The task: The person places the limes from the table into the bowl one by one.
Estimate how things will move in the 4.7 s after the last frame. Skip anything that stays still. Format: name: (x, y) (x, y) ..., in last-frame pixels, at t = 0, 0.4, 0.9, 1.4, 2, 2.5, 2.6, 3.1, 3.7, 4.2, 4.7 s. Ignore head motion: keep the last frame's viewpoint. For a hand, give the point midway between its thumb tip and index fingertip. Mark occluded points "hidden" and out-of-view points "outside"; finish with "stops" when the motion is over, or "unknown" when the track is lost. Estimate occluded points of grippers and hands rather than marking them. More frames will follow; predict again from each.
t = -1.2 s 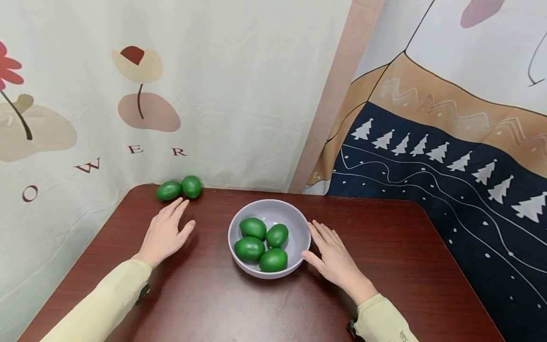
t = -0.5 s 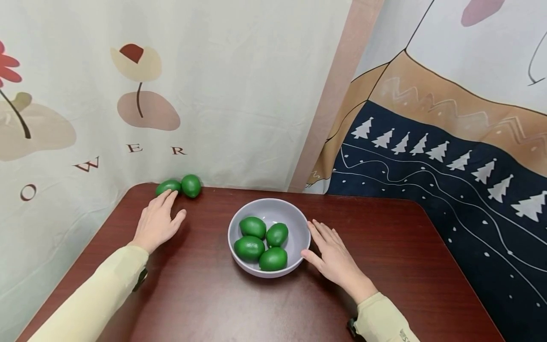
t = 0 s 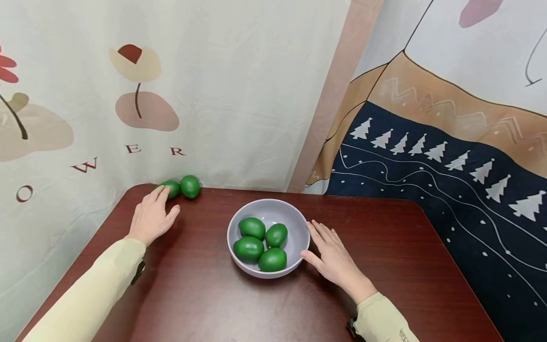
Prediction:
green lime: (169, 189) (169, 189) (169, 189) (169, 189) (170, 188) (175, 190) (175, 190) (176, 194) (177, 199) (180, 205) (183, 210)
left hand: (164, 197) (161, 194) (160, 191) (158, 188) (160, 187) (165, 191) (165, 192) (166, 198) (169, 203) (171, 207) (175, 212)

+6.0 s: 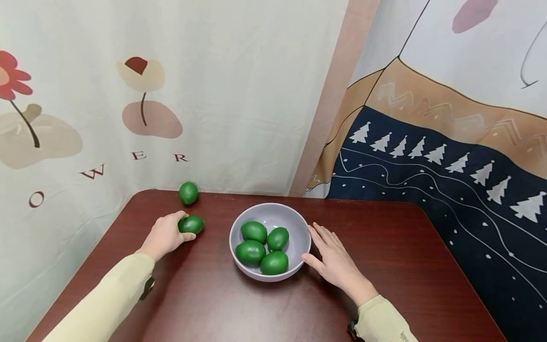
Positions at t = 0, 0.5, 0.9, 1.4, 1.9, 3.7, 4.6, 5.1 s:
green lime: (191, 225) (193, 226) (198, 223) (201, 220) (204, 215) (242, 211) (260, 215) (266, 219)
left hand: (184, 228) (186, 227) (191, 223) (194, 220) (197, 215) (237, 211) (255, 216) (262, 218)

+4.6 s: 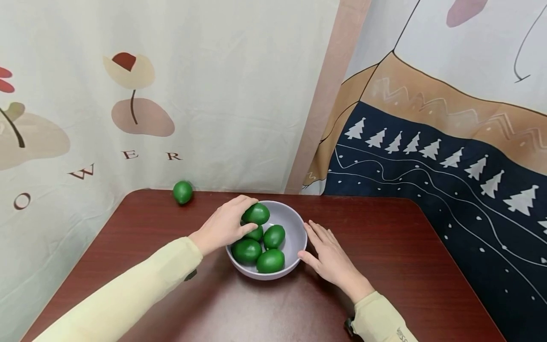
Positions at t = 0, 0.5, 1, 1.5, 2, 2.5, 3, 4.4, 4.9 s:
green lime: (256, 214) (262, 217) (268, 219) stops
left hand: (250, 214) (257, 216) (262, 221) (265, 220) (264, 219) (267, 220) (268, 221) (267, 215) (261, 210)

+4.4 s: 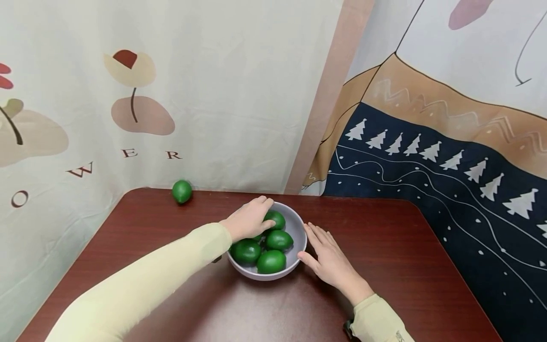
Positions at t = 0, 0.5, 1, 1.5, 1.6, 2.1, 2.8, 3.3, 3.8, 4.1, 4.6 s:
left hand: (267, 216) (261, 211) (250, 205) (238, 202) (235, 201) (219, 197) (198, 191) (188, 188) (180, 185) (177, 186) (175, 187)

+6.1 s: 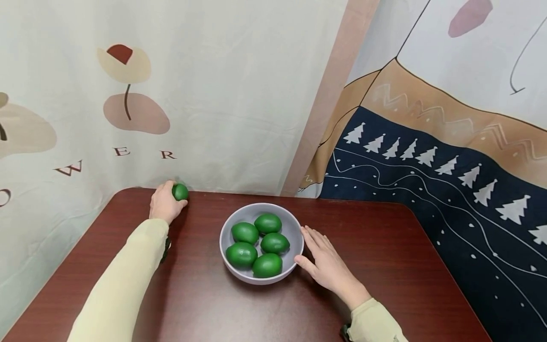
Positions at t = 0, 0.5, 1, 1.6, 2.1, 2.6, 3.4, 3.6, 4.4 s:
green lime: (179, 192) (181, 197) (186, 204) (189, 210) (191, 215) (193, 220) (196, 228) (197, 230) (199, 232)
left hand: (172, 192) (176, 197) (180, 205) (183, 212) (185, 216) (188, 221) (191, 229) (192, 232) (195, 232)

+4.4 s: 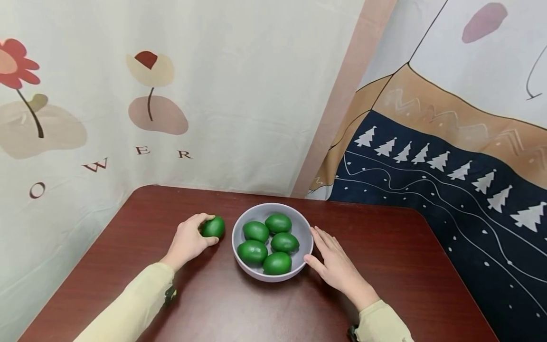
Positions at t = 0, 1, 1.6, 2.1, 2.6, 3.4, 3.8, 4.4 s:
green lime: (213, 228) (219, 219) (229, 220) (239, 223) (247, 228) (260, 233) (265, 236) (269, 237)
left hand: (208, 229) (213, 220) (223, 220) (233, 223) (242, 229) (255, 235) (261, 237) (266, 238)

